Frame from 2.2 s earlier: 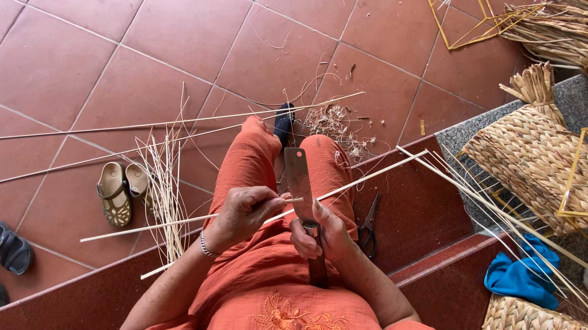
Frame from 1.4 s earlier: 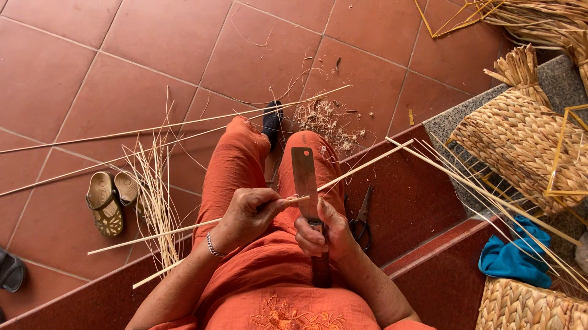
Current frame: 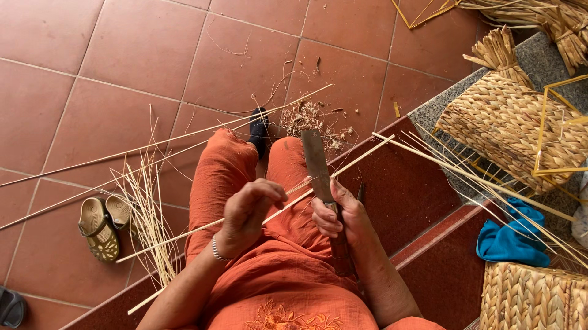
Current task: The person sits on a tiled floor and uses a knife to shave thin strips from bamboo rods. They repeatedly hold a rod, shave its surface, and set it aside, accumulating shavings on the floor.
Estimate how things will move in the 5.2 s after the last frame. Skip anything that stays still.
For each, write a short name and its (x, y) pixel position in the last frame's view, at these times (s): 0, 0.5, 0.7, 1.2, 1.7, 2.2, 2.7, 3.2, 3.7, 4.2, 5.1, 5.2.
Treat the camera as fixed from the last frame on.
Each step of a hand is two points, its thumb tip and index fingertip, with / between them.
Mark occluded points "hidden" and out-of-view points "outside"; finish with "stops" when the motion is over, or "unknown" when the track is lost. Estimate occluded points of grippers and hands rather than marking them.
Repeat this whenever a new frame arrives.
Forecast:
knife with wooden handle: (328, 200) (348, 184) (355, 186) (360, 192) (296, 190) (298, 180) (307, 185) (332, 170) (326, 166) (280, 181) (306, 194) (307, 191)
long thin bamboo strip: (221, 222) (255, 188) (257, 189) (264, 153) (265, 155) (266, 170) (275, 168) (250, 155) (250, 167) (292, 153) (333, 159) (322, 160)
left hand: (273, 198)/(279, 198) (128, 212)/(136, 211) (176, 201)/(183, 198) (235, 181)/(242, 176) (270, 178)/(270, 178) (293, 176)/(293, 147) (286, 171)/(287, 166) (112, 153)/(136, 154) (151, 156)/(167, 152) (248, 150)/(226, 116) (274, 183)/(272, 182) (276, 178)/(270, 170)
right hand: (337, 181)/(315, 183) (358, 164)/(335, 164) (374, 171)/(342, 156) (379, 188)/(347, 153) (304, 181)/(288, 159) (310, 174)/(293, 174) (309, 163)/(294, 175) (339, 149)/(317, 152) (340, 146)/(309, 137) (285, 160)/(267, 167) (311, 172)/(284, 181) (310, 171)/(293, 181)

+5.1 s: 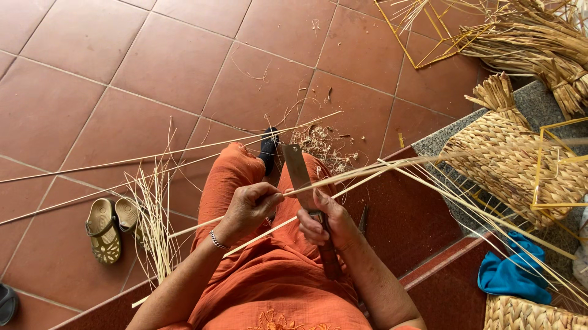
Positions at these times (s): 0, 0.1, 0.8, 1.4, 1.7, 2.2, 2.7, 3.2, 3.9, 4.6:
knife with wooden handle: (312, 209) (313, 207) (312, 203) (333, 195) (295, 208) (305, 135) (256, 100) (279, 137) (316, 120) (398, 167)
long thin bamboo strip: (340, 178) (330, 178) (281, 190) (257, 190) (264, 189) (315, 97) (239, 127) (261, 156) (256, 181) (292, 198)
left hand: (282, 197)/(280, 196) (285, 191)/(279, 183) (269, 177)/(274, 182) (134, 182)/(156, 184) (204, 170)/(220, 168) (216, 149)/(200, 111) (248, 149)/(220, 115) (256, 167)/(253, 165) (248, 194)/(246, 193) (288, 207)/(289, 203)
right hand: (319, 188)/(292, 194) (317, 187)/(300, 196) (315, 181)/(300, 189) (339, 172)/(324, 183) (299, 187)/(279, 193) (300, 114)/(281, 120) (256, 114)/(262, 82) (281, 147)/(291, 122) (311, 120)/(321, 100) (409, 168)/(384, 146)

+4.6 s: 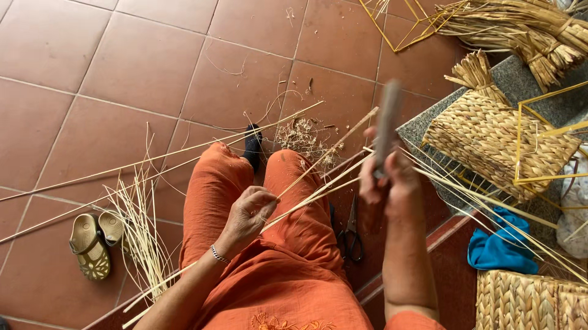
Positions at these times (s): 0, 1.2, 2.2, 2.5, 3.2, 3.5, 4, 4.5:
knife with wooden handle: (381, 156) (327, 183) (323, 198) (306, 202) (304, 206) (304, 195) (298, 192) (332, 153)
long thin bamboo strip: (280, 195) (279, 183) (297, 158) (287, 170) (289, 172) (250, 169) (239, 185) (223, 198)
left hand: (277, 204)/(277, 200) (261, 210)/(262, 196) (245, 197)/(244, 194) (254, 205)/(253, 202) (259, 196)/(261, 192) (236, 184)/(235, 182) (241, 190)/(239, 183) (208, 208)/(205, 204)
right hand: (392, 156)/(366, 135) (330, 184)/(318, 164) (320, 189)/(305, 169) (303, 191)/(289, 169) (303, 203)/(289, 176) (305, 204)/(302, 171) (296, 198)/(294, 169) (332, 154)/(333, 133)

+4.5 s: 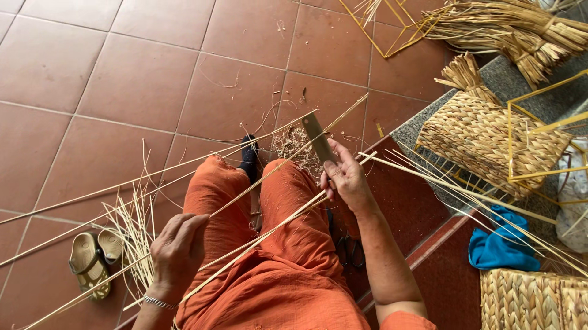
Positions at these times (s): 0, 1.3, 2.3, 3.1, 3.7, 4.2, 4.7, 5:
knife with wooden handle: (327, 160) (325, 184) (436, 159) (289, 206) (266, 222) (286, 197) (299, 185) (274, 203)
long thin bamboo strip: (221, 211) (280, 169) (334, 107) (275, 177) (274, 187) (267, 192) (250, 197) (242, 206)
left hand: (206, 222)/(204, 217) (213, 203)/(213, 199) (139, 134)/(93, 106) (240, 205)/(239, 201) (239, 221)/(238, 217) (212, 243)/(217, 239) (173, 263)/(179, 253) (202, 246)/(206, 236)
right hand: (327, 162)/(327, 140) (324, 176)/(307, 151) (446, 150)/(447, 127) (286, 198)/(272, 174) (265, 217)/(256, 206) (284, 194)/(275, 184) (298, 178)/(291, 167) (275, 198)/(270, 191)

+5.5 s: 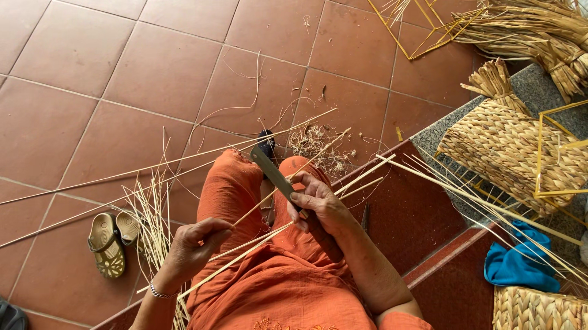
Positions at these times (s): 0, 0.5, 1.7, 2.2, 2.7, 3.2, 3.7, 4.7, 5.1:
knife with wooden handle: (294, 200) (317, 184) (282, 211) (286, 211) (300, 199) (333, 178) (365, 169) (305, 193) (393, 160)
long thin bamboo strip: (243, 217) (228, 227) (241, 217) (246, 223) (236, 231) (226, 233) (223, 221) (238, 224) (227, 222)
left hand: (228, 235)/(232, 230) (211, 246)/(214, 241) (238, 222)/(243, 221) (247, 228)/(251, 224) (233, 239)/(237, 234) (213, 248)/(218, 242) (214, 235)/(216, 230) (230, 237)/(234, 233) (219, 236)/(224, 231)
right hand: (293, 194)/(286, 184) (318, 175)/(313, 166) (283, 208)/(273, 186) (285, 208)/(281, 199) (298, 194)/(292, 184) (335, 169)/(330, 161) (367, 163)/(359, 149) (306, 194)/(300, 171) (393, 151)/(407, 127)

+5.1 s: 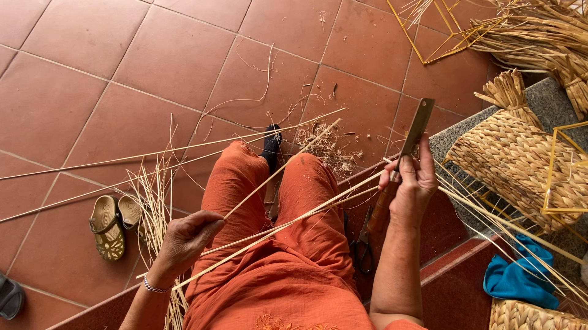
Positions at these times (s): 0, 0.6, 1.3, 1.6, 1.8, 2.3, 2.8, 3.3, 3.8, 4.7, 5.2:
knife with wooden handle: (402, 165) (334, 176) (293, 176) (293, 166) (303, 164) (271, 222) (281, 219) (303, 198) (267, 228) (311, 192) (349, 172)
long thin bamboo strip: (230, 214) (242, 170) (206, 138) (148, 112) (205, 102) (303, 156) (298, 164) (289, 180) (279, 188) (249, 218) (237, 219)
left hand: (221, 227)/(226, 223) (220, 183)/(212, 176) (234, 155)/(226, 148) (206, 143)/(206, 135) (218, 152)/(222, 143) (245, 210)/(248, 199) (244, 221)/(245, 217) (216, 244)/(222, 240) (242, 223)/(246, 213) (202, 255)/(209, 249) (168, 262)/(175, 254)
right hand: (403, 156)/(419, 132) (338, 170)/(322, 147) (291, 184)/(275, 160) (297, 176)/(277, 152) (310, 174)/(290, 150) (268, 218)/(255, 200) (280, 213)/(269, 198) (303, 191)/(296, 175) (267, 223)/(258, 209) (312, 187)/(310, 173) (351, 164)/(348, 152)

